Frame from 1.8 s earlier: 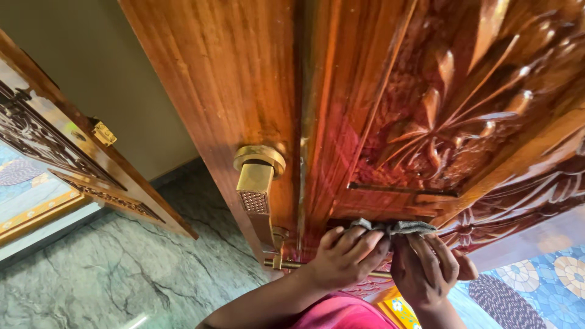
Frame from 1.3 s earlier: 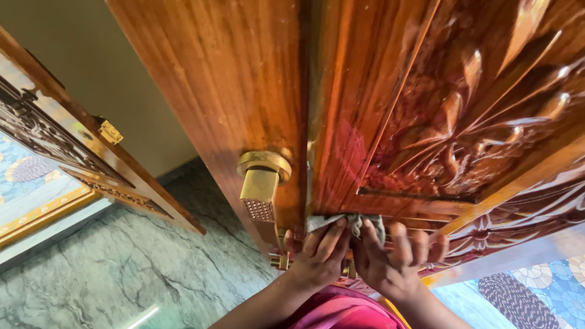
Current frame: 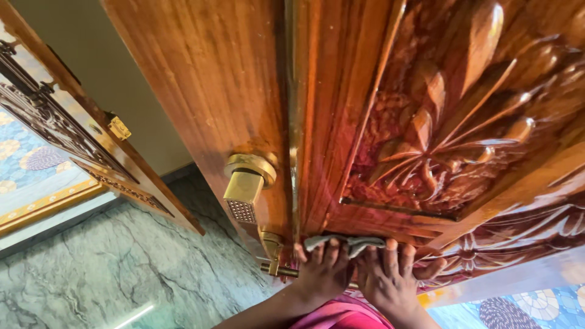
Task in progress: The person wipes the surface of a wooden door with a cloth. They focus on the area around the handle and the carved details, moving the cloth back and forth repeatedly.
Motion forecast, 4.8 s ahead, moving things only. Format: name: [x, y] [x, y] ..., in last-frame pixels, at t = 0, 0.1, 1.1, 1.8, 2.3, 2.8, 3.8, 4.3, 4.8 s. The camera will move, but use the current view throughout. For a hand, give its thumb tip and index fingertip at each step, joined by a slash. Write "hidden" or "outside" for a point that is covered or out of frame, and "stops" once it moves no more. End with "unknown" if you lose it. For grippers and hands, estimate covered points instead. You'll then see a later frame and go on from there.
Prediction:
grey cloth: [347, 243] [365, 247] [441, 221] [535, 216] [385, 193] [409, 239] [336, 227] [407, 209] [433, 240]
left hand: [353, 262]/[347, 241] [365, 265]/[364, 246] [427, 246]/[428, 214] [496, 268]/[519, 222] [373, 227]/[352, 182] [376, 267]/[381, 239] [311, 250]/[306, 222] [387, 238]/[378, 199] [413, 259]/[424, 235]
right hand: [362, 257]/[373, 244] [376, 260]/[392, 248] [439, 240]/[491, 217] [490, 237]/outside [379, 213]/[413, 183] [396, 252]/[439, 237] [332, 247]/[340, 224] [403, 227]/[425, 203] [421, 253]/[453, 236]

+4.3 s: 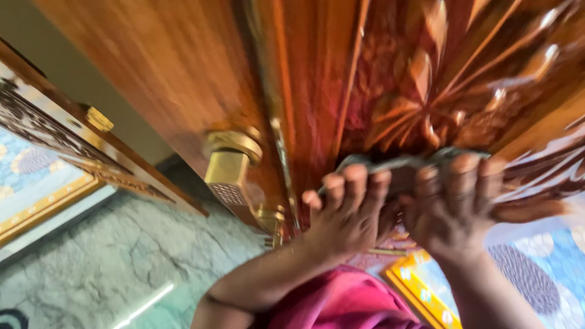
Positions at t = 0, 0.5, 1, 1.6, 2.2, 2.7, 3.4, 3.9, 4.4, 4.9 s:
grey cloth: [407, 174] [437, 203] outside [559, 201] [469, 212] [415, 189] [366, 194] [319, 198] [345, 193] [400, 207]
left hand: [388, 208]/[375, 167] [418, 224]/[427, 199] [579, 198]/outside [561, 251]/[572, 200] [475, 251]/[469, 211] [412, 240]/[390, 182] [370, 237]/[340, 189] [322, 225]/[284, 192] [346, 223]/[319, 187] [391, 236]/[394, 202]
right hand: [404, 194]/[426, 165] [425, 217]/[457, 196] [575, 197]/outside [500, 221]/[561, 197] [451, 234]/[479, 205] [396, 212]/[426, 179] [365, 219]/[387, 188] [335, 220]/[336, 192] [356, 215]/[362, 187] [386, 225]/[415, 202]

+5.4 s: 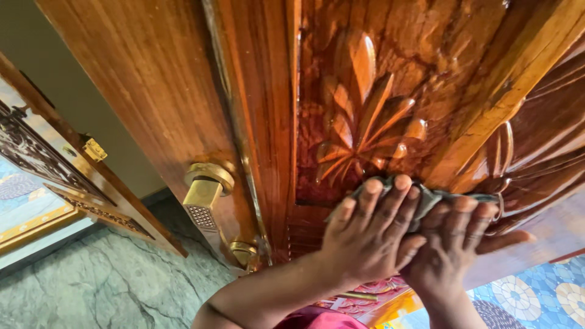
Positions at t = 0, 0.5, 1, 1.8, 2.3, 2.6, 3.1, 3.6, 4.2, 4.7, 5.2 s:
grey cloth: [422, 201] [401, 248] [526, 245] [478, 215] [432, 198] [359, 213] [343, 213] [312, 239] [368, 221] [312, 225] [348, 241]
left hand: [419, 239]/[413, 188] [410, 272]/[411, 240] [516, 278]/[539, 248] [490, 275]/[469, 203] [443, 267]/[421, 173] [355, 272]/[309, 205] [318, 281]/[299, 227] [300, 274]/[274, 238] [351, 259]/[347, 219] [303, 256]/[274, 216] [346, 274]/[327, 235]
right hand: [413, 233]/[445, 201] [395, 270]/[402, 247] [474, 255]/[546, 249] [458, 239]/[497, 210] [403, 240]/[472, 185] [349, 241]/[361, 197] [315, 243]/[330, 205] [311, 267]/[300, 242] [345, 245]/[369, 214] [314, 248]/[302, 226] [339, 261]/[346, 237]

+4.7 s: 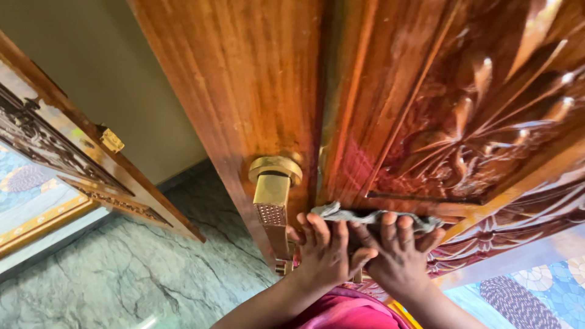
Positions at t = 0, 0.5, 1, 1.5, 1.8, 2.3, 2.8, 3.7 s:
grey cloth: [373, 220] [413, 236] [503, 217] [464, 245] [536, 226] [512, 261] [513, 241] [385, 244]
left hand: [370, 255]/[336, 211] [416, 273]/[401, 233] [493, 258]/[484, 214] [464, 280]/[438, 247] [548, 272]/[528, 223] [519, 301]/[523, 264] [522, 292]/[510, 238] [385, 279]/[360, 239]
right hand: [368, 243]/[358, 220] [396, 257]/[406, 232] [457, 234]/[476, 212] [445, 267]/[445, 244] [506, 248]/[510, 221] [475, 273]/[504, 250] [471, 264]/[510, 237] [378, 271]/[377, 245]

